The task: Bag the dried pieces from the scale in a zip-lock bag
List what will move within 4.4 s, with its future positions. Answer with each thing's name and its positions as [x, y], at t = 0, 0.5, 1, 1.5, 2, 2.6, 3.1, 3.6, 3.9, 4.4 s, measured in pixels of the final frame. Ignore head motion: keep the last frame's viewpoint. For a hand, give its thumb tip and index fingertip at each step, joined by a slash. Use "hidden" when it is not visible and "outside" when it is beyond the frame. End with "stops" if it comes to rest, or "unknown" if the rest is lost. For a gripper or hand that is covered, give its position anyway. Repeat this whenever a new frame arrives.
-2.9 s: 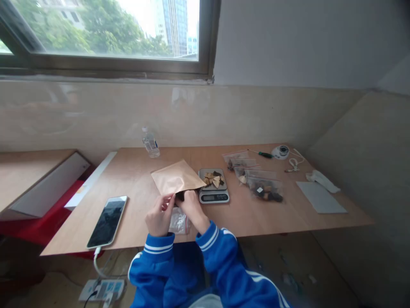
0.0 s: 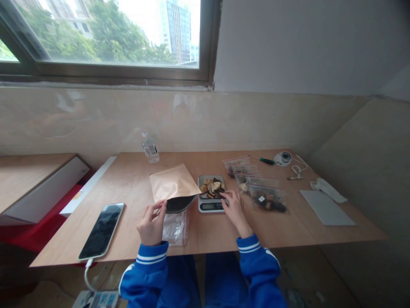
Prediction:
brown paper pouch with red label: [174, 187] [175, 186] [176, 188] [176, 188] [175, 190] [172, 185] [165, 171] stops
clear zip-lock bag: [174, 228] [174, 228] [174, 228] [174, 228] [174, 228] [174, 228] [174, 228] [174, 228] [174, 228] [177, 217]
left hand: [165, 204]/[164, 202] [171, 208]/[170, 205] [173, 212]/[173, 208] [172, 210]/[171, 206] [163, 209]/[162, 207] [156, 191]/[154, 190] [145, 170]/[129, 165] [179, 219]/[182, 213] [187, 226]/[185, 211] [182, 224]/[181, 207]
right hand: [225, 199]/[220, 194] [187, 216]/[176, 207] unknown

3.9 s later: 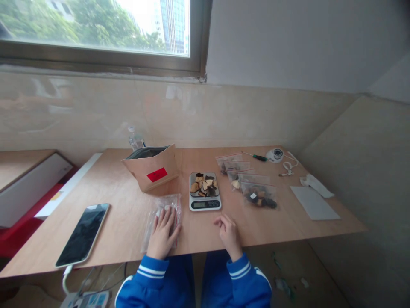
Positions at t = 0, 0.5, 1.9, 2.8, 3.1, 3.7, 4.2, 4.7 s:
clear zip-lock bag: [163, 223] [164, 214] [194, 205] [176, 206] [175, 208] [170, 207] stops
left hand: [177, 225]/[175, 210] [170, 224]/[170, 207] [172, 218]/[172, 222] [172, 202]/[170, 206] [170, 203]/[168, 207] [165, 207]/[165, 212] stops
right hand: [223, 224]/[215, 226] [177, 224]/[174, 223] [215, 208]/[214, 210] [214, 188]/[213, 181] [216, 184]/[215, 181] [171, 202]/[169, 195] [199, 191]/[202, 179] [207, 182]/[204, 184]

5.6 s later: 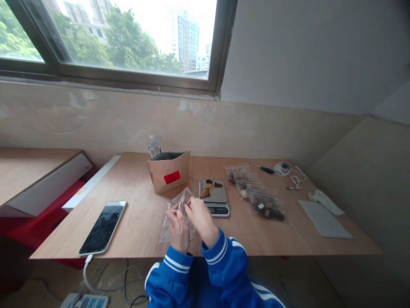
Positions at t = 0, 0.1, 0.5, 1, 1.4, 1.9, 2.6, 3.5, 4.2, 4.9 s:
dried brown and beige slices: [208, 189] [208, 189] [207, 187] [208, 188] [208, 188] [183, 211] stops
left hand: [178, 210]/[179, 212] [177, 210]/[179, 212] [176, 210]/[176, 212] [177, 209]/[177, 212] [177, 211]/[177, 213] [173, 211]/[173, 214] [173, 209]/[173, 214] [175, 209]/[174, 215] [172, 210]/[172, 216] [172, 210]/[172, 218]
right hand: [187, 206]/[187, 209] [182, 209]/[183, 212] [201, 190]/[204, 182] [206, 191]/[205, 187] [205, 189]/[205, 185] [188, 194]/[184, 191] [209, 185]/[207, 181] [209, 181]/[205, 180] [199, 189]/[194, 186] [188, 185]/[188, 185]

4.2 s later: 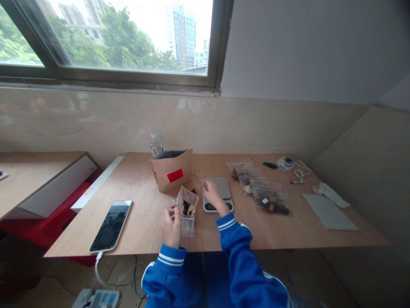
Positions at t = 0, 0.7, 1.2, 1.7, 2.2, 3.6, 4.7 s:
clear zip-lock bag: [187, 207] [186, 208] [189, 206] [203, 199] [206, 210] [209, 216] [208, 218]
dried brown and beige slices: [188, 208] [188, 208] [191, 206] [206, 205] [207, 215] [211, 219] [208, 221]
left hand: [177, 207]/[177, 213] [177, 207]/[177, 215] [180, 206]/[181, 212] [176, 202]/[176, 195] [188, 202]/[192, 202] [194, 208]/[192, 207] [200, 212]/[201, 212]
right hand: [202, 186]/[197, 183] [192, 182]/[191, 183] [192, 221]/[201, 192] [218, 199]/[216, 199] [230, 201]/[227, 203] [231, 205]/[233, 199] [207, 206]/[206, 212]

